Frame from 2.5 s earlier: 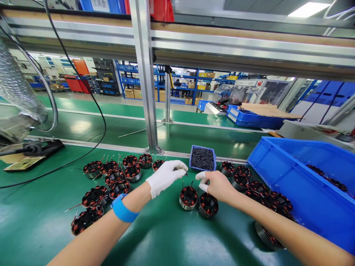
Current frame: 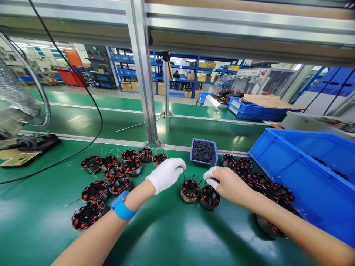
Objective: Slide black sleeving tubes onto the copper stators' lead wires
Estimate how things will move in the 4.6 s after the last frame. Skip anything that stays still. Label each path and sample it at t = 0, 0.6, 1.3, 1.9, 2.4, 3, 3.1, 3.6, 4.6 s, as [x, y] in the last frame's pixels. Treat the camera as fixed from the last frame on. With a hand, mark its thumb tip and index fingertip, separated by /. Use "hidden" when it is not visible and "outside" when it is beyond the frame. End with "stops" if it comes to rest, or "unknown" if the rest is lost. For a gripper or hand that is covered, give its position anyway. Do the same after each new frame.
left hand: [180, 169]/[185, 172] [182, 169]/[187, 172] [186, 171]/[189, 173] [187, 172]/[188, 170] [185, 184]/[190, 167] [199, 185]/[198, 172] [197, 185]/[193, 165] [207, 187]/[207, 186] [202, 191]/[203, 182]
right hand: [210, 180]/[208, 185] [219, 177]/[209, 176] [218, 177]/[209, 174] [212, 175]/[207, 169] [204, 158]/[201, 157] [204, 158]/[201, 158] [204, 157]/[202, 158] [222, 160]/[218, 162] [222, 175]/[221, 176]

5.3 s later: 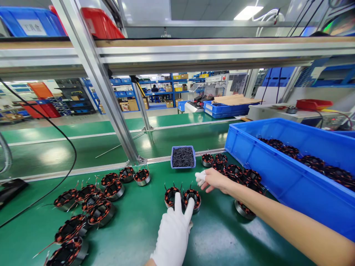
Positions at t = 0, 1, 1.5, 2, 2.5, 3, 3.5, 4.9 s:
copper-wound stator: [172, 197] [166, 176] stops
copper-wound stator: [192, 200] [180, 176] stops
copper-wound stator: [245, 209] [201, 239] [179, 228] [183, 223] [183, 225] [183, 225] [181, 240] [181, 240]
copper-wound stator: [142, 177] [142, 177] [142, 177] [142, 177] [142, 177] [142, 177] hidden [172, 210]
black sleeving tube: hidden hidden hidden hidden [191, 206] [191, 207] [194, 220] [194, 220]
left hand: [186, 221]/[191, 200] [195, 246]/[206, 224] [180, 257]/[179, 233] [196, 242]/[194, 213] [190, 232]/[189, 222] [189, 231]/[188, 223] [154, 187]/[156, 181] [169, 227]/[173, 216]
right hand: [196, 175]/[197, 181] [216, 236]/[208, 240] [194, 169]/[189, 167] [196, 167]/[195, 165] [193, 202]/[192, 201] [193, 206]/[191, 204] [198, 196]/[194, 189] [180, 188]/[176, 188]

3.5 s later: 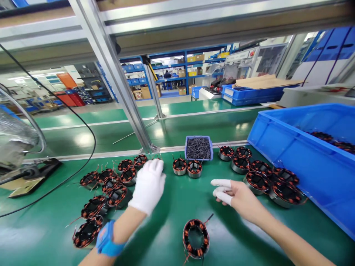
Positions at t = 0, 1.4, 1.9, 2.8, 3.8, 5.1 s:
left hand: [168, 178]/[169, 171] [183, 222]/[188, 211] [193, 191]/[197, 192] [193, 191]/[196, 195] [193, 192]/[197, 194] [194, 215]/[178, 178]
right hand: [217, 194]/[210, 185] [195, 182]/[191, 181] [194, 178]/[192, 176] [193, 183]/[188, 179] [196, 185]/[194, 186] [190, 190]/[194, 195]

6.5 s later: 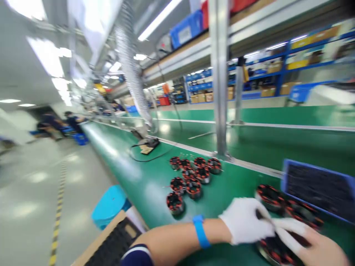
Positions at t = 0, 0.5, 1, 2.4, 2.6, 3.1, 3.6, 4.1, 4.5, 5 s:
copper-wound stator: [277, 248] [271, 241] [265, 235] [279, 246] [276, 244] [281, 242] [287, 245] stops

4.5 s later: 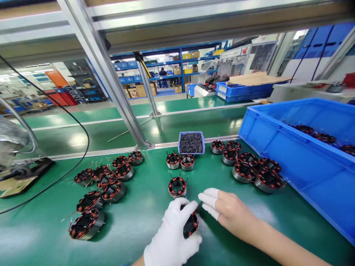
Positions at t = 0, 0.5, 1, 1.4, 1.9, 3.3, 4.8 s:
copper-wound stator: [189, 223] [191, 224] [194, 224] [197, 223] [198, 219] hidden [207, 206]
left hand: [192, 235]/[197, 205] [190, 242]/[185, 195] [195, 240]/[184, 194] [203, 234]/[183, 194] [194, 200]/[198, 204] unknown
right hand: [208, 204]/[200, 200] [203, 206]/[199, 208] [201, 207]/[203, 214] [203, 206]/[202, 211] [204, 204]/[196, 205] [239, 199]/[241, 205] [209, 186]/[208, 191]

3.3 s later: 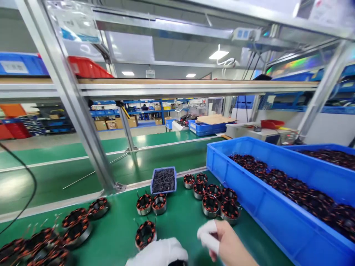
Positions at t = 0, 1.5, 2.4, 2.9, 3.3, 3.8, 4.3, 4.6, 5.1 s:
right hand: [202, 241]/[205, 249] [178, 231]/[177, 238] [170, 173]/[168, 174] [171, 171]/[169, 171] [154, 200]/[148, 206] [148, 207]/[142, 214] unknown

